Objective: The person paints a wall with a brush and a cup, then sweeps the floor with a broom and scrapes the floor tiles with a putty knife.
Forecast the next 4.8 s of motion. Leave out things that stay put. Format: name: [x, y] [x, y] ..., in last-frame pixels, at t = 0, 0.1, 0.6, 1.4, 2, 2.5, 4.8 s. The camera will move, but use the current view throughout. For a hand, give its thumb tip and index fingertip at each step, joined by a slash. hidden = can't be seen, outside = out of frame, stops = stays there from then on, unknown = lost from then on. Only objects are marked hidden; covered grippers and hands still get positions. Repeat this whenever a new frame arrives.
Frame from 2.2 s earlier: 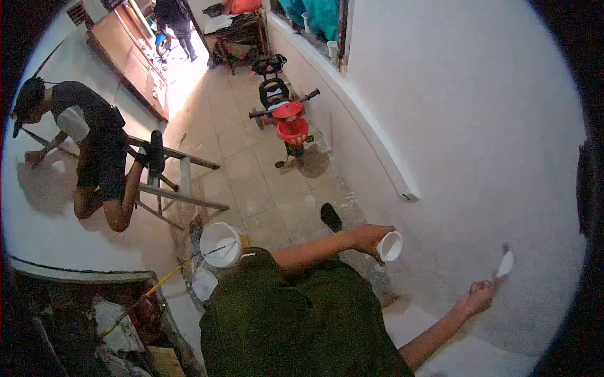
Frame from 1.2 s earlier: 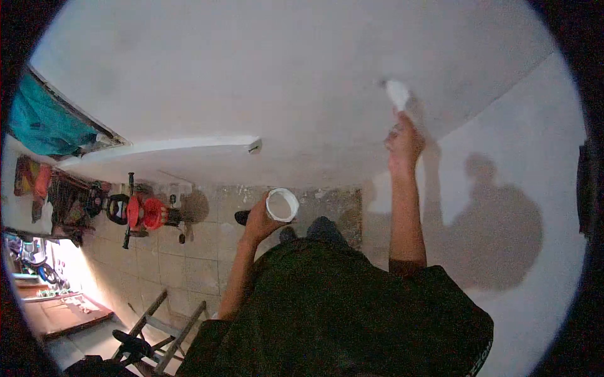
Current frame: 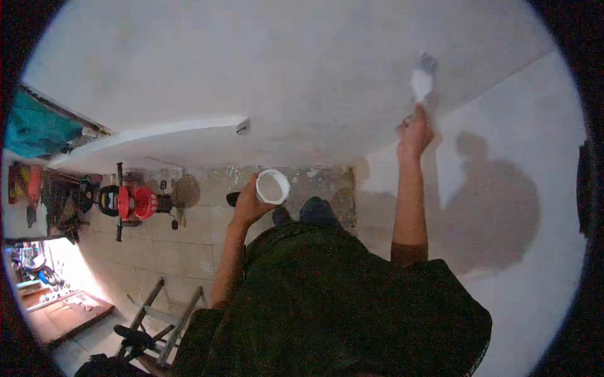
white paintbrush: [422, 87] [392, 104] [393, 100] [369, 136] [445, 100] [400, 119] [375, 72]
right hand: [415, 103]/[410, 103] [390, 117]/[386, 120] [394, 112]/[392, 114] [370, 138]/[371, 142] [436, 113]/[435, 112] [402, 127]/[401, 130] [371, 101]/[375, 99]

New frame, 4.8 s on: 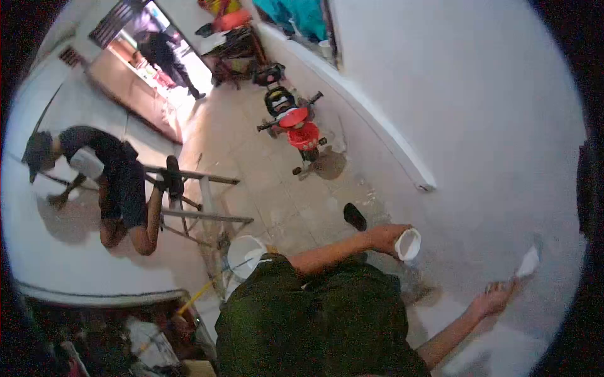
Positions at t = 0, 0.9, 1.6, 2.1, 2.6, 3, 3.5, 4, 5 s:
white paintbrush: [527, 265] [449, 262] [415, 262] [431, 259] [438, 262] [440, 257] [440, 260] [433, 286] [443, 108]
white plastic paint cup: [407, 244] [396, 239] [411, 255] [427, 243] [428, 246] [425, 245] [426, 239] [415, 271] [342, 159]
left hand: [399, 258]/[412, 227] [389, 254]/[400, 224] [404, 263]/[418, 242] [425, 254]/[442, 228] [427, 257]/[445, 231] [419, 255]/[440, 231] [424, 258]/[437, 223] [411, 284]/[427, 255] [343, 172]/[344, 148]
right hand: [508, 278]/[509, 278] [449, 275]/[447, 275] [418, 266]/[424, 264] [424, 264]/[434, 253] [436, 261]/[445, 254] [445, 255]/[438, 255] [456, 279]/[450, 273] [452, 299]/[447, 294] [459, 116]/[464, 113]

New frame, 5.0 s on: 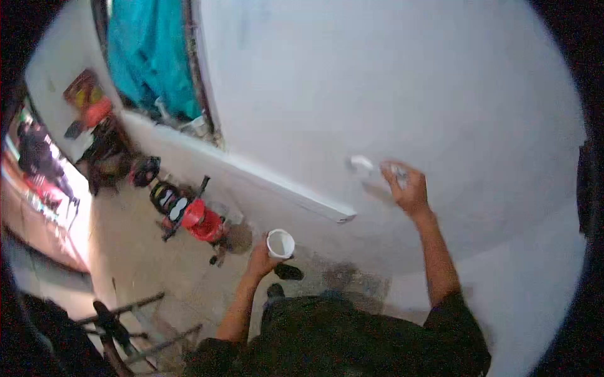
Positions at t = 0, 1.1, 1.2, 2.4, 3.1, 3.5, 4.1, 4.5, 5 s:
white paintbrush: [370, 167] [380, 136] [417, 89] [448, 111] [358, 196] [503, 127] [363, 204] [303, 242] [297, 250]
white plastic paint cup: [280, 244] [290, 248] [293, 250] [282, 259] [284, 256] [282, 254] [279, 230] [274, 237] [291, 253]
left hand: [289, 255]/[274, 232] [295, 260]/[288, 235] [296, 263]/[289, 237] [288, 271]/[277, 243] [288, 268]/[279, 240] [289, 267]/[283, 241] [286, 240]/[278, 214] [279, 247]/[273, 223] [291, 259]/[295, 237]
right hand: [388, 170]/[389, 163] [389, 144]/[393, 133] [432, 100]/[434, 87] [442, 111]/[445, 99] [363, 198]/[364, 188] [485, 124]/[487, 116] [371, 215]/[376, 207] [324, 248]/[325, 241] [292, 250]/[295, 246]

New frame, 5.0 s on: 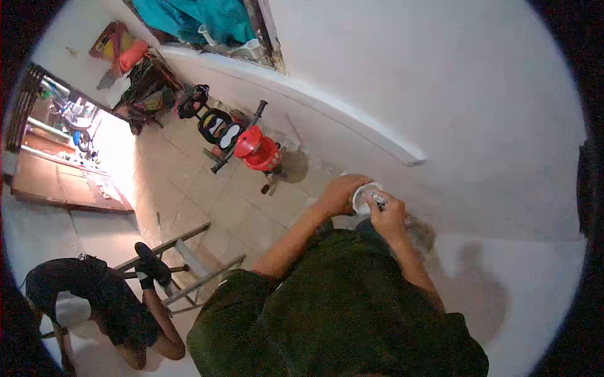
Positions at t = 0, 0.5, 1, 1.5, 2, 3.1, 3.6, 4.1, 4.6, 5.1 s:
white paintbrush: [374, 197] [394, 164] [403, 91] [408, 88] [403, 126] [450, 169] [397, 128] [450, 185] [379, 202] [370, 215]
white plastic paint cup: [364, 198] [343, 173] [342, 195] [336, 193] [337, 201] [348, 198] [356, 190] [346, 182] [347, 198] [355, 218]
left hand: [363, 204]/[371, 180] [351, 187]/[338, 158] [347, 207]/[335, 178] [341, 207]/[328, 177] [340, 214]/[329, 185] [353, 211]/[345, 182] [361, 203]/[353, 173] [354, 197]/[346, 166] [358, 211]/[356, 183] [359, 229]/[347, 204]
right hand: [369, 196]/[372, 191] [417, 167]/[411, 170] [408, 94]/[409, 87] [419, 113]/[415, 97] [411, 130]/[414, 123] [455, 172]/[461, 169] [403, 133]/[407, 131] [455, 191]/[455, 192] [398, 195]/[397, 195] [377, 204]/[376, 201]

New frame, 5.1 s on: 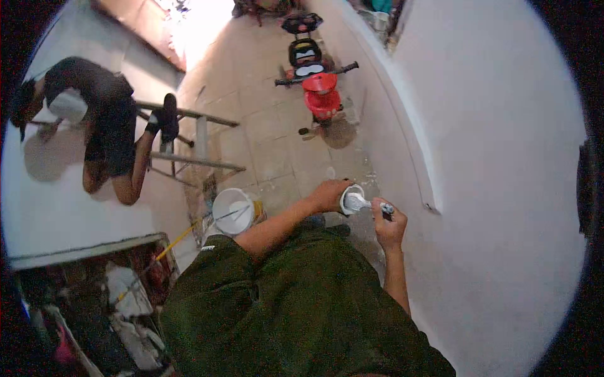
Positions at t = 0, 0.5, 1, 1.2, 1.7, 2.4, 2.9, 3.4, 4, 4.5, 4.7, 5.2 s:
white paintbrush: [364, 203] [333, 171] [268, 101] [253, 84] [292, 26] [376, 9] [380, 11] [381, 11] [381, 11] [381, 11] [381, 11] hidden
white plastic paint cup: [351, 200] [326, 171] [264, 107] [254, 92] [281, 29] [364, 6] stops
teal tarp curtain: [379, 6] [379, 6] [379, 6] [379, 6] [379, 6] [379, 6] [379, 6] [379, 6] [379, 6] outside outside outside
left hand: [347, 211]/[355, 184] [322, 181]/[317, 152] [254, 108]/[248, 91] [245, 93]/[239, 79] [243, 53]/[241, 44] [227, 64]/[229, 62] [225, 61]/[227, 61] [232, 53]/[233, 53] [245, 23]/[248, 24] [197, 73]/[197, 78] [204, 63]/[205, 69] outside
right hand: [377, 200]/[377, 198] [326, 164]/[336, 152] [239, 107]/[263, 77] [230, 87]/[249, 59] [270, 21]/[289, 10] outside outside outside outside outside outside outside

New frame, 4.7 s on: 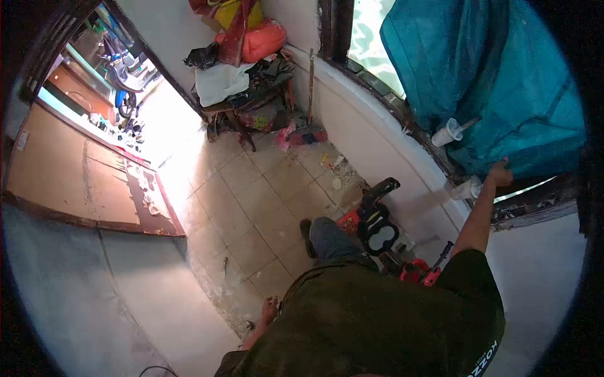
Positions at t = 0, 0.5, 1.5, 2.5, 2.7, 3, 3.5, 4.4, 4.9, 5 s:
teal tarp curtain: [491, 90] [473, 87] [464, 120] stops
left hand: [273, 293]/[272, 294] [284, 162]/[283, 160] [353, 66]/[361, 58] [345, 61]/[353, 51] [346, 61]/[353, 52] [345, 62]/[353, 53] [345, 59]/[354, 50] [310, 117]/[311, 121] [261, 136]/[263, 137] [257, 135]/[258, 135]
right hand: [505, 152]/[506, 166] [506, 159]/[506, 171] [362, 136]/[367, 144] [340, 136]/[342, 144] [339, 134]/[342, 143] [339, 134]/[339, 143] [333, 141]/[335, 151] [264, 168]/[264, 171] [224, 185]/[226, 185] [218, 185]/[220, 184]

